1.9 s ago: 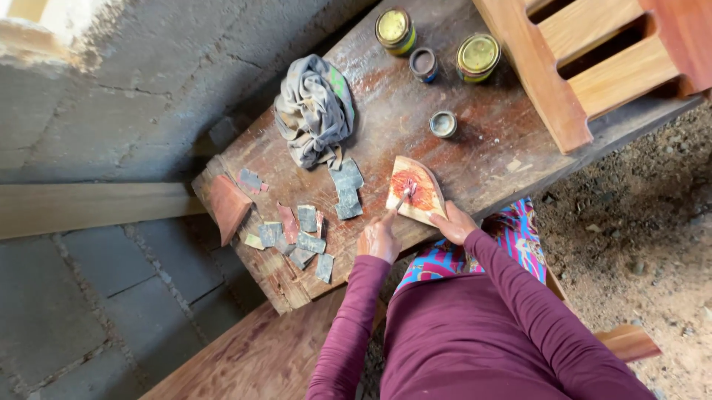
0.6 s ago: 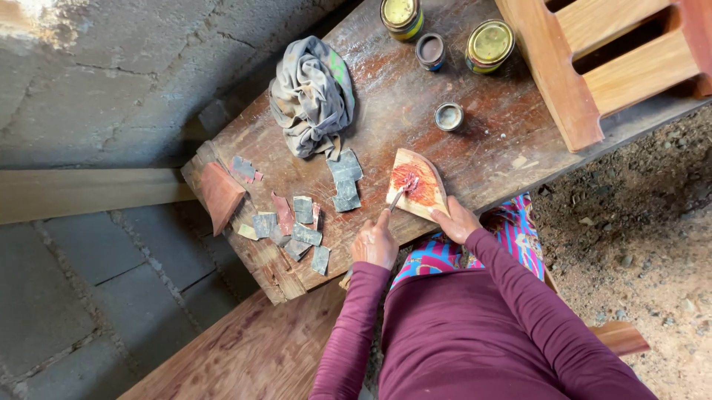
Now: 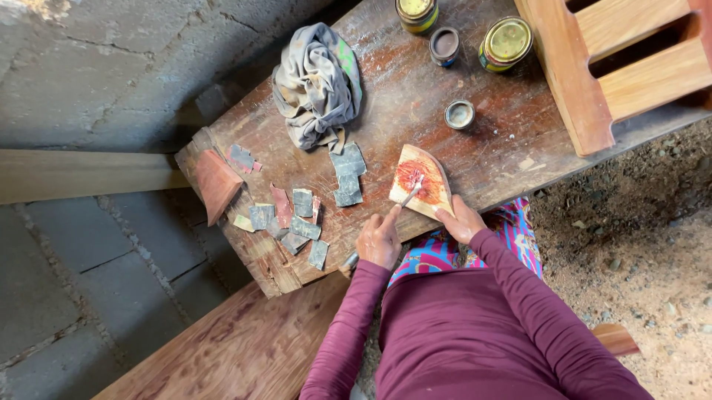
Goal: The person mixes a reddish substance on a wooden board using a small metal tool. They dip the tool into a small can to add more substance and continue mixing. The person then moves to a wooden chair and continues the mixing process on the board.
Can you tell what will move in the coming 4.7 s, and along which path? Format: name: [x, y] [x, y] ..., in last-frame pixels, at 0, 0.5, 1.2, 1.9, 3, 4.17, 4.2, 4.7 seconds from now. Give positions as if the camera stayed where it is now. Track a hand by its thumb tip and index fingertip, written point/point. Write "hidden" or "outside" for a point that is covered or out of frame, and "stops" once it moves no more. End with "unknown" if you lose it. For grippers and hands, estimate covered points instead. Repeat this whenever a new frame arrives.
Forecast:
quarter-round wooden mixing board: [421, 182] [423, 181] [424, 183] [424, 179] [425, 182] [438, 180] stops
metal chisel with black handle: [380, 228] [401, 235] [378, 228] [368, 215] [378, 212] outside outside outside
left hand: [390, 226]/[397, 208] [409, 227]/[409, 211] [387, 222]/[394, 214] [383, 207]/[388, 191] [388, 205]/[394, 190] outside outside outside
right hand: [437, 209]/[449, 204] [438, 210]/[450, 208] [439, 209]/[452, 204] [438, 206]/[456, 202] [441, 208]/[458, 201] [454, 198]/[459, 185] [454, 199]/[460, 186] [455, 202]/[464, 188]

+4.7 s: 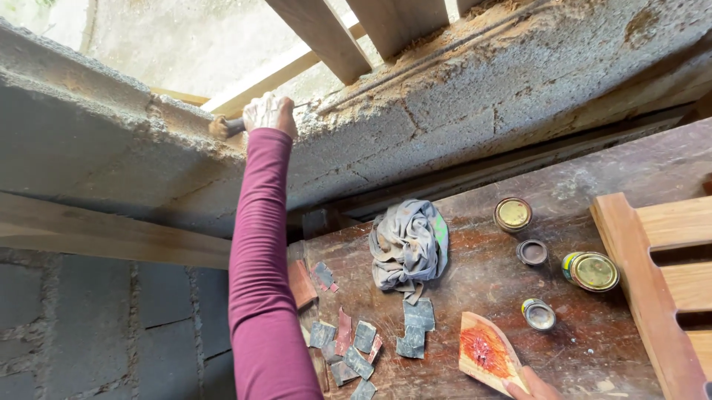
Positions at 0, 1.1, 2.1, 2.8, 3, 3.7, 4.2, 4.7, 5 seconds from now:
quarter-round wooden mixing board: [488, 353] [479, 358] [474, 363] stops
metal chisel with black handle: [261, 116] [412, 361] [416, 378] [419, 376] [430, 382] [427, 391] [431, 377] [428, 368] [425, 380]
left hand: [280, 113]/[282, 119] [438, 366]/[436, 363] [438, 382]/[440, 368] [439, 376]/[444, 362] [447, 377]/[442, 364] [455, 383]/[452, 369] [456, 375]/[451, 371] [453, 368]/[449, 369] [451, 383]/[448, 383]
right hand: [505, 381]/[515, 365] outside/[510, 383] outside/[514, 372] outside/[504, 387] outside/[498, 388] stops

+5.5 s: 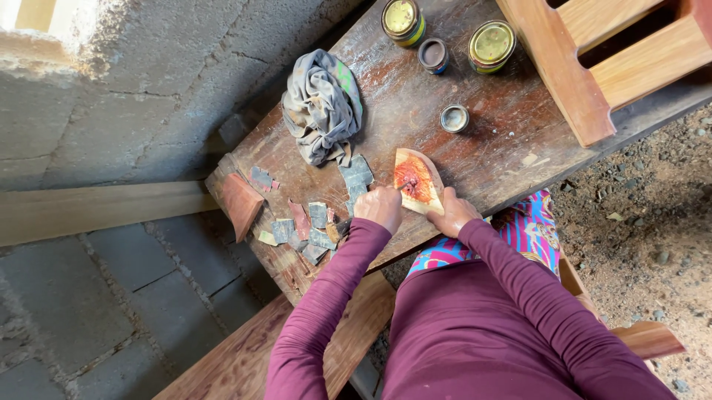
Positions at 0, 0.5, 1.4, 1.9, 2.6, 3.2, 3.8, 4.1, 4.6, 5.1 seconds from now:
quarter-round wooden mixing board: [417, 181] [419, 183] [420, 182] [419, 182] [419, 180] [420, 180] [419, 180] [422, 182] [493, 154] [643, 127]
metal chisel with black handle: [370, 208] [370, 219] [383, 222] [374, 221] [377, 216] [375, 217] [390, 223] [372, 224] [428, 198] [571, 101]
left hand: [390, 201]/[388, 203] [379, 218]/[392, 196] [391, 222]/[395, 202] [385, 229]/[387, 205] [393, 206]/[389, 203] [392, 206]/[388, 206] [393, 230]/[398, 207] [384, 228]/[386, 202] [446, 206]/[457, 178] [597, 125]/[637, 112]
right hand: [427, 215]/[447, 198] [433, 212]/[449, 196] [435, 211]/[452, 197] [433, 211]/[450, 196] [431, 209]/[453, 197] [431, 210]/[453, 197] [431, 210]/[451, 198] [432, 211]/[448, 198] [486, 198]/[513, 191] [606, 197]/[637, 167]

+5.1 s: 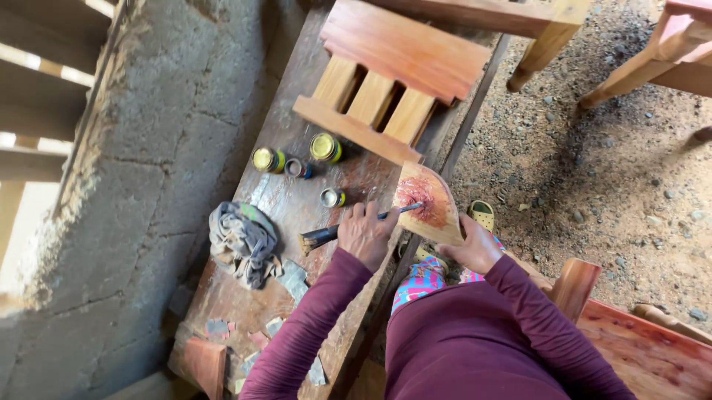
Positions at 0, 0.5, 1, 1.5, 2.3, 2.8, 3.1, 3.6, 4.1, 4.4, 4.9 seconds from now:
quarter-round wooden mixing board: [427, 203] [458, 128] [513, 39] outside outside outside outside outside outside outside outside
metal chisel with black handle: [362, 223] [395, 130] [440, 63] outside outside outside outside outside outside outside outside
left hand: [382, 226]/[395, 210] [417, 140]/[433, 114] [442, 72]/[475, 39] outside outside outside outside outside outside outside outside
right hand: [439, 249]/[447, 221] [458, 177]/[467, 156] [498, 80]/[512, 72] outside/[567, 7] outside outside outside outside outside outside outside

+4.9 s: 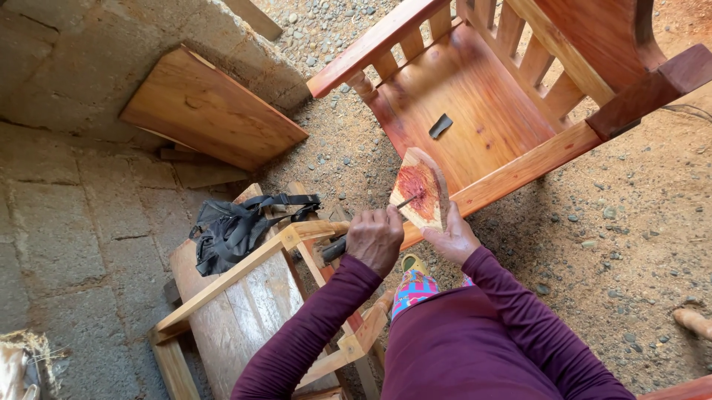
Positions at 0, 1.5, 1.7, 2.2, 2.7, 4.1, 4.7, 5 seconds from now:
quarter-round wooden mixing board: [421, 189] [416, 199] [413, 199] [404, 205] [408, 205] [409, 203] [403, 190] [401, 191]
metal chisel with black handle: [369, 227] [369, 235] [353, 227] [351, 243] [352, 242] [358, 239] [344, 236] [354, 241]
left hand: [388, 218]/[385, 205] [386, 226]/[383, 216] [376, 217]/[370, 210] [369, 238]/[366, 223] [372, 237]/[369, 225] [375, 229]/[370, 220] [359, 240]/[362, 214] [366, 241]/[372, 214]
right hand: [424, 228]/[433, 203] [425, 236]/[439, 209] [420, 236]/[428, 208] [413, 243]/[421, 213] [416, 242]/[422, 215] [414, 240]/[421, 216] [411, 230]/[413, 211] [409, 233]/[410, 211]

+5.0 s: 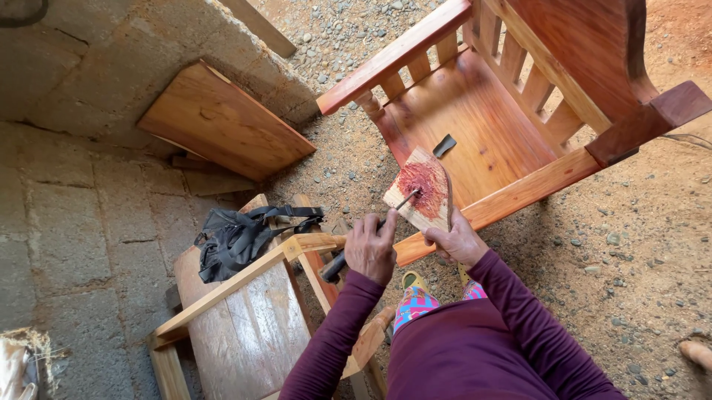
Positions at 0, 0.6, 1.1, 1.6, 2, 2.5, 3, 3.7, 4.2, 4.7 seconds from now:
quarter-round wooden mixing board: [422, 189] [424, 196] [434, 191] [434, 193] [441, 190] [438, 192] [440, 191] [443, 194] [442, 186] [441, 194]
metal chisel with black handle: [370, 234] [389, 244] [367, 227] [372, 223] [382, 224] [405, 233] [388, 244] [375, 234] [386, 223] [383, 214]
left hand: [382, 236]/[391, 209] [393, 250]/[397, 229] [382, 226]/[392, 201] [393, 218]/[392, 198] [404, 223]/[407, 207] [409, 247]/[419, 219] [396, 244]/[407, 226] [387, 240]/[407, 218] [406, 216]/[404, 197] [403, 211]/[405, 193]
right hand: [426, 232]/[428, 210] [425, 244]/[431, 214] [433, 240]/[442, 205] [434, 241]/[444, 206] [437, 237]/[447, 207] [434, 240]/[443, 208] [438, 239]/[447, 204] [443, 243]/[450, 204] [439, 234]/[454, 211] [439, 240]/[452, 210]

